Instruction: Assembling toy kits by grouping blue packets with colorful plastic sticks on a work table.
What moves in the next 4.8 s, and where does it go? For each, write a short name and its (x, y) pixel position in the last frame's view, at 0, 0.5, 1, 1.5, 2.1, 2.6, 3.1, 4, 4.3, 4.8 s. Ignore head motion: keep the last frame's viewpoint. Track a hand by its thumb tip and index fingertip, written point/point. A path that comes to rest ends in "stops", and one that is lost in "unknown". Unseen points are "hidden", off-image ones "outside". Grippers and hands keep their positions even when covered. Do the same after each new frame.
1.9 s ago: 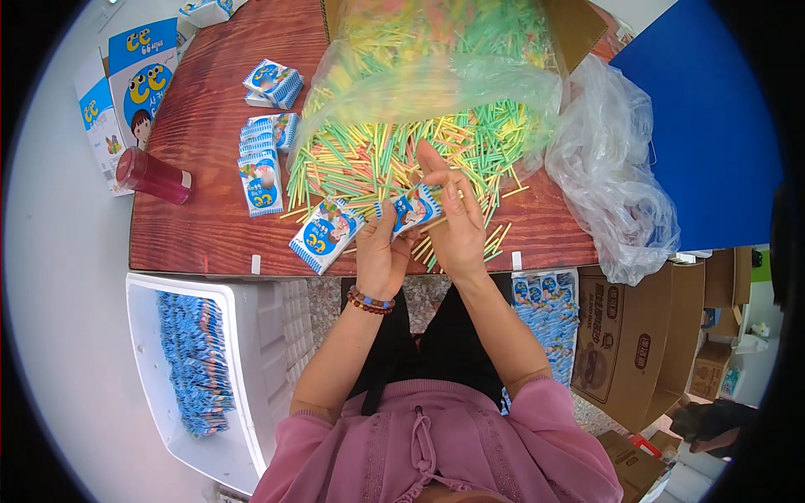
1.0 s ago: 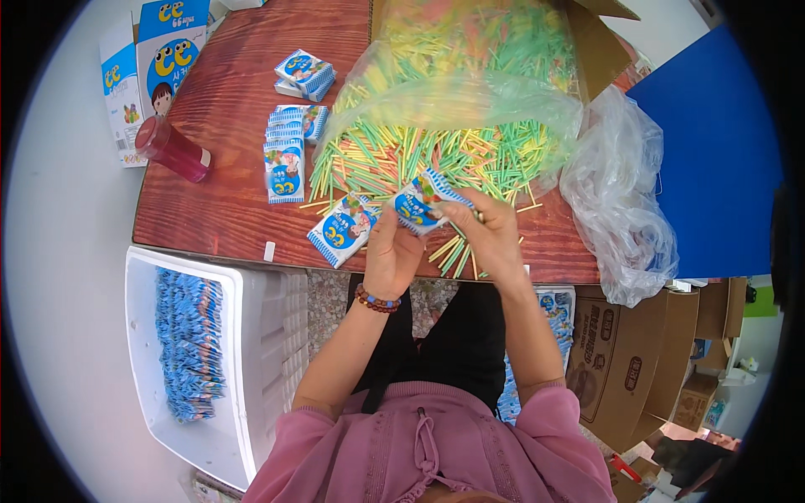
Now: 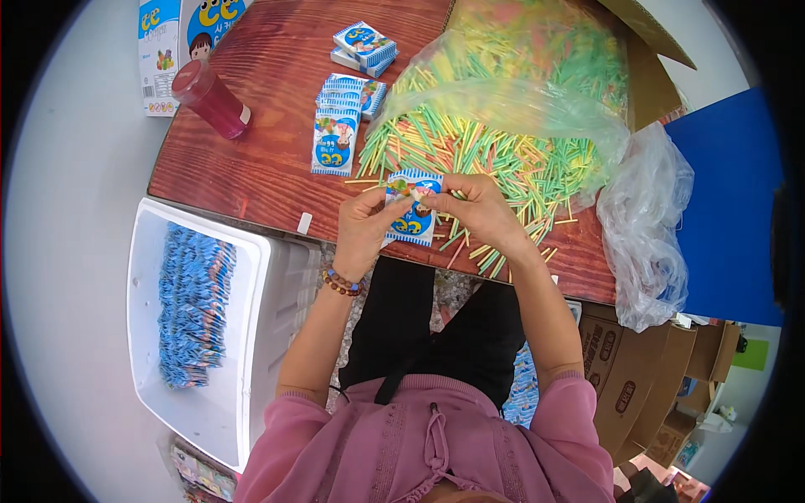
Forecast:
blue and white packet: (411, 207) (432, 217) (448, 229) (443, 227) (440, 225) (434, 222) (409, 206) (330, 150) stops
blue and white packet: (381, 208) (381, 208) (381, 208) (381, 208) (381, 208) (381, 208) (385, 209) (392, 212) (392, 209) (407, 206)
left hand: (408, 204)/(412, 191) (420, 206)/(427, 208) (433, 216)/(428, 227) (429, 212)/(433, 221) (430, 209)/(424, 225) (423, 203)/(434, 211) (395, 211)/(400, 205) (382, 220)/(361, 199) (372, 199)/(362, 191) (398, 205)/(393, 198)
right hand: (428, 200)/(425, 201) (491, 183)/(486, 176) (514, 181)/(512, 147) (494, 187)/(486, 158) (467, 203)/(457, 177) (465, 209)/(451, 188) (429, 214)/(424, 200) (423, 198)/(424, 189) (439, 207)/(444, 193) (436, 211)/(431, 204)

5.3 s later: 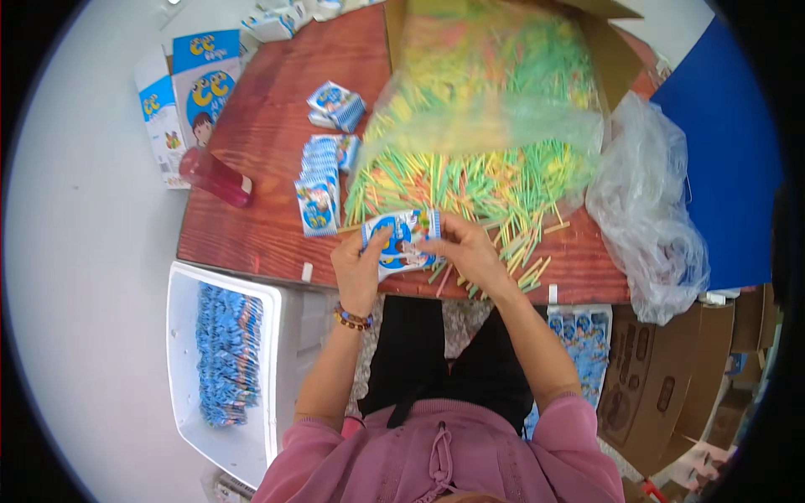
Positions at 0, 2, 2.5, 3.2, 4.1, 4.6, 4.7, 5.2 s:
blue and white packet: (401, 239) (427, 274) (429, 271) (438, 277) (410, 267) stops
left hand: (386, 231)/(387, 232) (416, 267)/(416, 257) (411, 263)/(415, 258) (410, 264)/(421, 275) (378, 260)/(389, 264) stops
right hand: (422, 243)/(419, 228) (446, 262)/(449, 266) (461, 266)/(460, 265) (473, 301)/(470, 283) (517, 251)/(508, 224) (512, 224)/(506, 212) (513, 222)/(506, 209) (511, 198)/(508, 193)

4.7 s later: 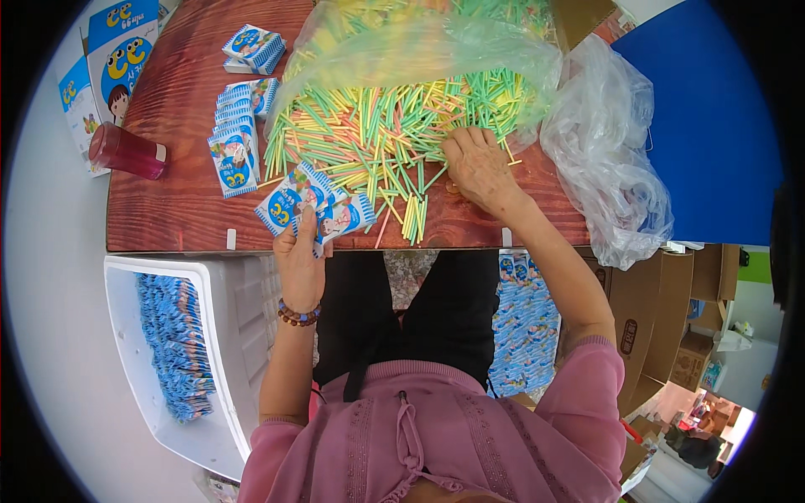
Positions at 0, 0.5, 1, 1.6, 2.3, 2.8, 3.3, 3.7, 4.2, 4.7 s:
blue and white packet: (345, 216) (342, 216) (343, 213) (383, 197) (373, 195) (361, 179) (307, 169) (247, 171) (234, 178) (234, 178)
bunch of colorful plastic sticks: hidden (469, 128) (441, 168) (450, 172) (428, 185) hidden hidden hidden hidden hidden
left hand: (304, 211)/(316, 215) (304, 211)/(316, 216) (303, 209)/(315, 211) (350, 188)/(363, 188) (336, 191)/(350, 178) (325, 183)/(340, 162) (279, 185)/(294, 156) (238, 200)/(240, 186) (286, 214)/(267, 199) (286, 208)/(275, 202)
right hand: (458, 162)/(449, 147) (456, 134)/(452, 130) (426, 173)/(424, 167) (477, 154)/(469, 148) (451, 172)/(438, 164) (392, 149)/(377, 117) (324, 173)/(320, 159) (263, 158)/(266, 166) (272, 135)/(277, 131) (330, 179)/(329, 169)

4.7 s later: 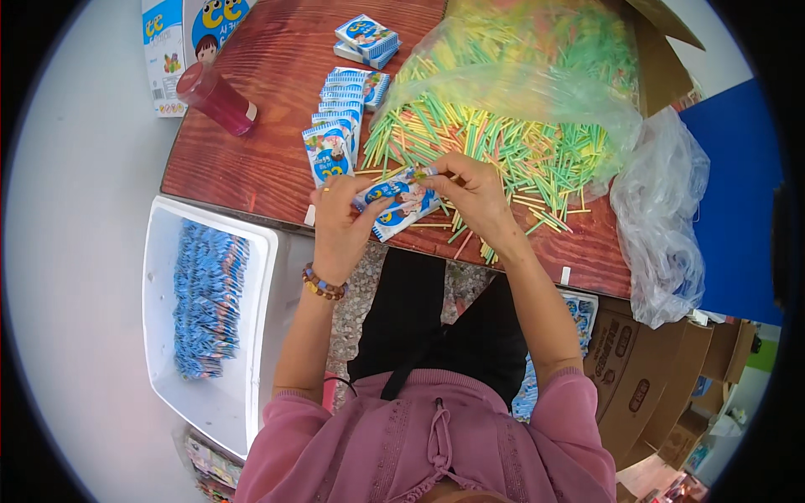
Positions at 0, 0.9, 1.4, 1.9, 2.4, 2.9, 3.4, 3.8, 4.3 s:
blue and white packet: (395, 192) (454, 222) (451, 233) (415, 211) (409, 209) (410, 208) stops
bunch of colorful plastic sticks: hidden hidden hidden hidden hidden hidden hidden (479, 168) (523, 172)
left hand: (379, 199)/(372, 191) (423, 210)/(430, 206) (418, 220)/(428, 220) (386, 211)/(398, 224) (382, 211)/(395, 221) stops
right hand: (428, 184)/(429, 175) (495, 248)/(501, 228) (572, 204)/(573, 199) (512, 246)/(492, 220) (474, 215)/(459, 195) (466, 201)/(463, 191) (465, 199)/(466, 193) (486, 186)/(482, 176) (517, 181)/(519, 173)

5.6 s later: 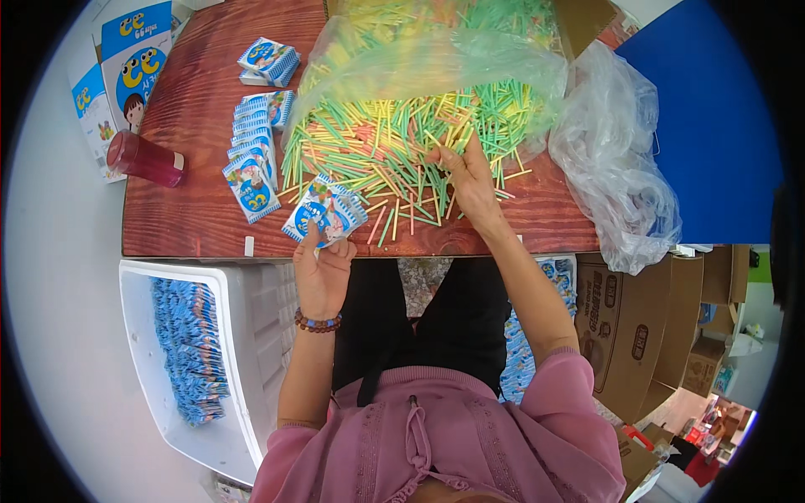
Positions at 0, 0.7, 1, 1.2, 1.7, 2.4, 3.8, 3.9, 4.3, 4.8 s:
blue and white packet: (333, 213) (335, 212) (358, 207) (391, 199) (405, 196) (393, 190) (387, 201) (385, 200) (383, 203) (479, 202)
bunch of colorful plastic sticks: (450, 147) (456, 157) (463, 158) (490, 150) (471, 175) hidden hidden hidden hidden hidden
left hand: (309, 225)/(325, 233) (307, 223)/(324, 231) (325, 215)/(344, 224) (353, 202)/(373, 209) (372, 198)/(394, 199) (359, 194)/(383, 189) (360, 203)/(379, 187) (361, 203)/(378, 185) (361, 204)/(376, 185) (384, 219)/(398, 198)
right hand: (446, 148)/(440, 135) (441, 165)/(440, 159) (450, 161)/(447, 159) (496, 142)/(483, 133) (480, 170)/(474, 163) (462, 179)/(456, 137) (418, 194)/(411, 184) (413, 201)/(405, 190) (411, 200)/(400, 182) (501, 214)/(505, 206)

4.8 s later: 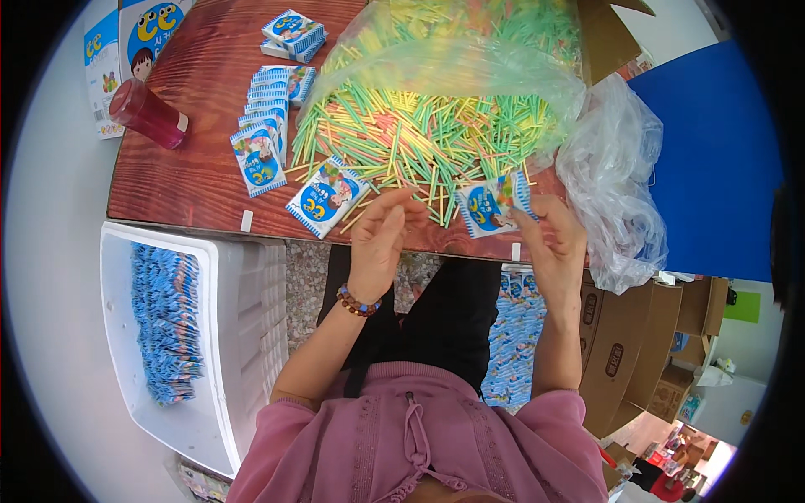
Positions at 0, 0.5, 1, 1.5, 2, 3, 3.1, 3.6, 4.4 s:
blue and white packet: (494, 205) (401, 199) (257, 161) (266, 152) (258, 162) stops
blue and white packet: (327, 196) (327, 196) (327, 196) (327, 196) (325, 197) (316, 172) (320, 181) (372, 216) (395, 227)
left hand: (396, 210)/(412, 191) (402, 214)/(399, 190) (255, 177)/(229, 161) (284, 165)/(234, 136) (307, 201)/(287, 185) (302, 187)/(289, 174) (312, 183)/(298, 162) (363, 212)/(362, 200) (371, 212)/(381, 213)
right hand: (512, 219)/(517, 213) (428, 187)/(424, 185) (264, 147)/(283, 148) (335, 187)/(333, 170) (344, 190)/(338, 161) (352, 155)/(352, 145) (362, 168)/(363, 163) (401, 215)/(403, 220) (409, 253)/(411, 232)

